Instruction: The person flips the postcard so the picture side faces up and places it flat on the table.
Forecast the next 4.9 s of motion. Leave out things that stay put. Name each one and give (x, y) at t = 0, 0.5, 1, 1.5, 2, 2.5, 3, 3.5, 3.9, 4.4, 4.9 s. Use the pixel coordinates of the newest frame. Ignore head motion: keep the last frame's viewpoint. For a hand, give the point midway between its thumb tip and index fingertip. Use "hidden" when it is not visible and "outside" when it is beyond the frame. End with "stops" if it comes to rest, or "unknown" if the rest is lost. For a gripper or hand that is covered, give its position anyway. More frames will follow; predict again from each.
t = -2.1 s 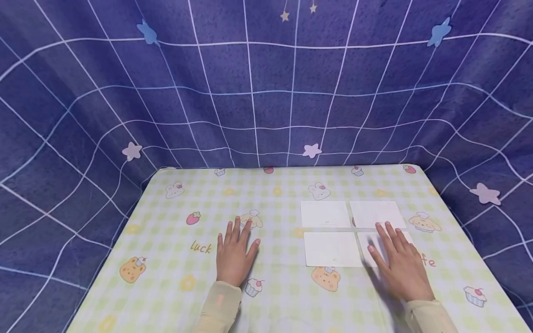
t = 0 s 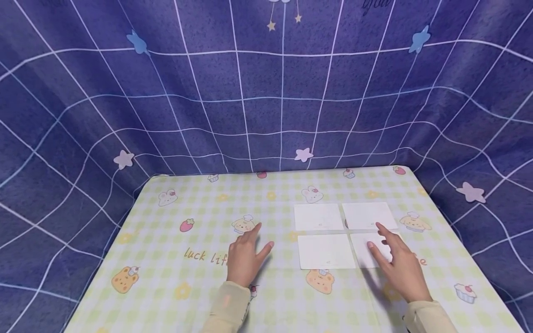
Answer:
left hand: (260, 233) (266, 234) (274, 236) (283, 238) (290, 241) (295, 244) (298, 247) stops
right hand: (367, 233) (364, 232) (361, 233) (355, 234) (352, 236) (348, 237) (344, 240) (338, 242) (337, 243) stops

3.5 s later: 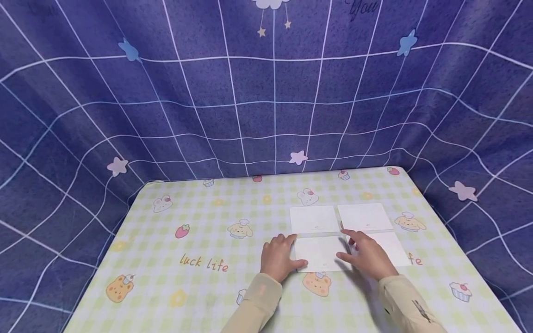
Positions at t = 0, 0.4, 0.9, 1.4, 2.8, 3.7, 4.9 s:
right hand: (334, 243) (333, 245) (332, 246) (331, 247) (336, 250) (336, 255) (338, 255)

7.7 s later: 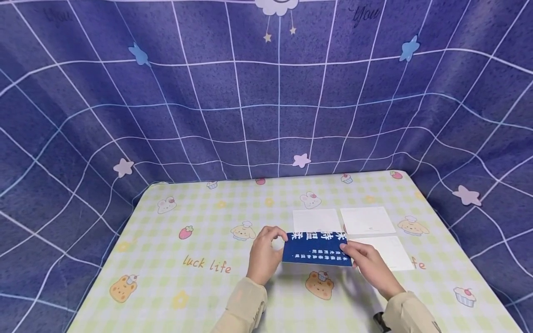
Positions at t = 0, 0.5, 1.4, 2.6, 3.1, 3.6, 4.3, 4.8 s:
postcard with navy blue front and white back: (317, 248) (319, 246) (320, 246) (313, 244) (303, 244) (291, 246) (274, 249) (262, 252)
left hand: (283, 244) (284, 247) (289, 249) (282, 250) (272, 250) (261, 252) (245, 255) (233, 258)
right hand: (334, 246) (335, 245) (336, 245) (332, 249) (321, 247) (310, 250) (293, 253) (280, 256)

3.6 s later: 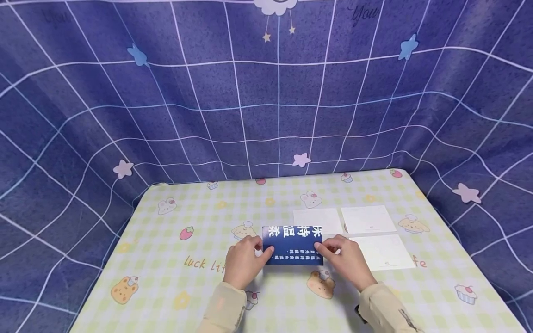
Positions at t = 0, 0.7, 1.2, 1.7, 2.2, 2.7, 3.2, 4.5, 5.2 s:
postcard with navy blue front and white back: (292, 245) (275, 248) (263, 252) (254, 256) (249, 260) (244, 262) (239, 265) (240, 269) (239, 270)
left hand: (262, 252) (246, 255) (234, 258) (224, 263) (221, 268) (215, 268) (209, 270) stops
right hand: (311, 249) (294, 253) (281, 255) (272, 261) (267, 265) (264, 269) (258, 271) stops

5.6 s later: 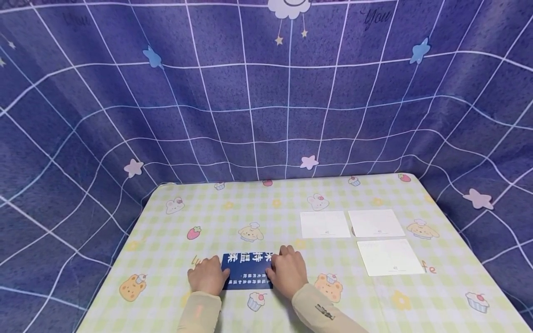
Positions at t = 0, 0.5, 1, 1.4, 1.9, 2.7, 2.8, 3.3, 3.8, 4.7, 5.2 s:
left hand: (217, 270) (221, 261) (231, 255) (242, 253) (255, 251) (280, 248) (283, 247) (296, 247) (304, 253) (326, 256) (342, 257)
right hand: (264, 268) (271, 263) (279, 255) (287, 252) (296, 246) (317, 243) (321, 242) (342, 242) (358, 244) (383, 250) (392, 251)

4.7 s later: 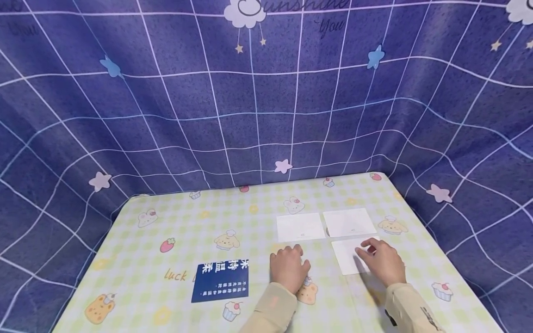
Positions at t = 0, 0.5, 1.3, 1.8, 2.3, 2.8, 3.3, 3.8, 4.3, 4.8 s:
left hand: (299, 258) (316, 259) (333, 263) (335, 267) (335, 268) (332, 262) stops
right hand: (354, 249) (363, 249) (370, 247) (373, 248) (375, 250) (378, 251) (381, 251) (380, 251) (381, 248) (382, 253)

